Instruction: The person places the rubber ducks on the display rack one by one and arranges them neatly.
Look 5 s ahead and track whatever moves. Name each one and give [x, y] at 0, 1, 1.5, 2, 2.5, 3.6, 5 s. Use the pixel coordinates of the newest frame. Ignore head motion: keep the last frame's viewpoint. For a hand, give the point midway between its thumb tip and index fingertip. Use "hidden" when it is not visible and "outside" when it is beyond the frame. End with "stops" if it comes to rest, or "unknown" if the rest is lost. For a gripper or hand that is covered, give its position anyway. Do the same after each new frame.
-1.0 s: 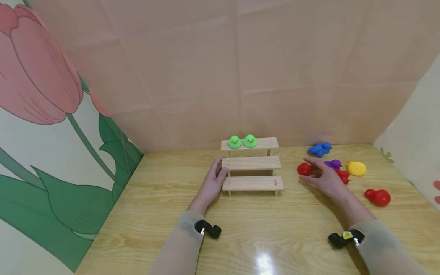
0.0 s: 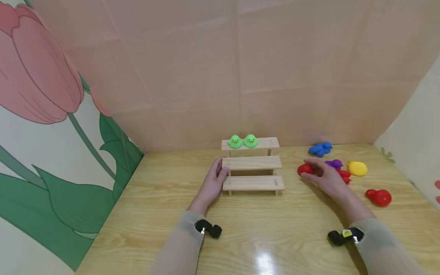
red rubber duck: [305, 170] [304, 165] [297, 157] [290, 149] [281, 143] [270, 141] [267, 141]
right hand: [312, 166] [311, 162] [305, 155] [297, 148] [288, 142] [277, 140] [273, 140]

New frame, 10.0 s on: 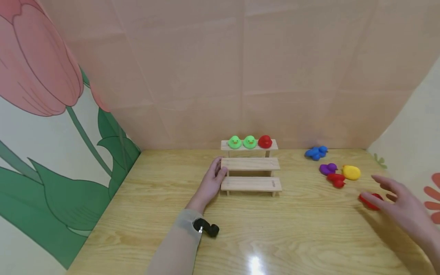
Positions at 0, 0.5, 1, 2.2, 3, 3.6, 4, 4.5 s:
red rubber duck: [371, 201] [371, 201] [371, 200] [369, 200] [360, 199] [361, 197] [363, 200] [365, 201]
right hand: [377, 183] [377, 189] [374, 194] [373, 197] [366, 198] stops

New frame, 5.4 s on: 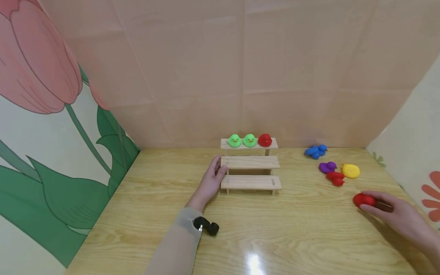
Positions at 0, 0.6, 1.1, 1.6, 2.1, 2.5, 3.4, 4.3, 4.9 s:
red rubber duck: [364, 201] [354, 190] [327, 179] [306, 173] [284, 167] [265, 163] [244, 160] [236, 160] [236, 161]
right hand: [371, 199] [361, 191] [336, 181] [314, 174] [291, 167] [272, 163] [250, 161] [242, 160] [241, 160]

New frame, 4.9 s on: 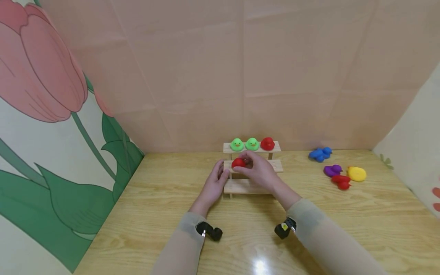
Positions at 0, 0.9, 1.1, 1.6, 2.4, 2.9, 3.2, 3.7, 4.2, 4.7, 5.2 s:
right hand: [244, 164] [244, 164] [247, 164] [259, 165] [289, 168] [306, 169] [318, 167] [338, 165] [352, 166] [353, 171] [348, 175]

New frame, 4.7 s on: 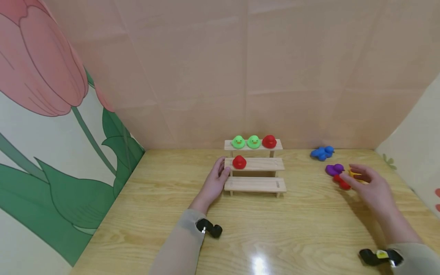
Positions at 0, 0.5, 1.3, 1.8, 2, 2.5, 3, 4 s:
right hand: [355, 170] [350, 175] [348, 178] [350, 177] [351, 176] [356, 173] [362, 173] [355, 180]

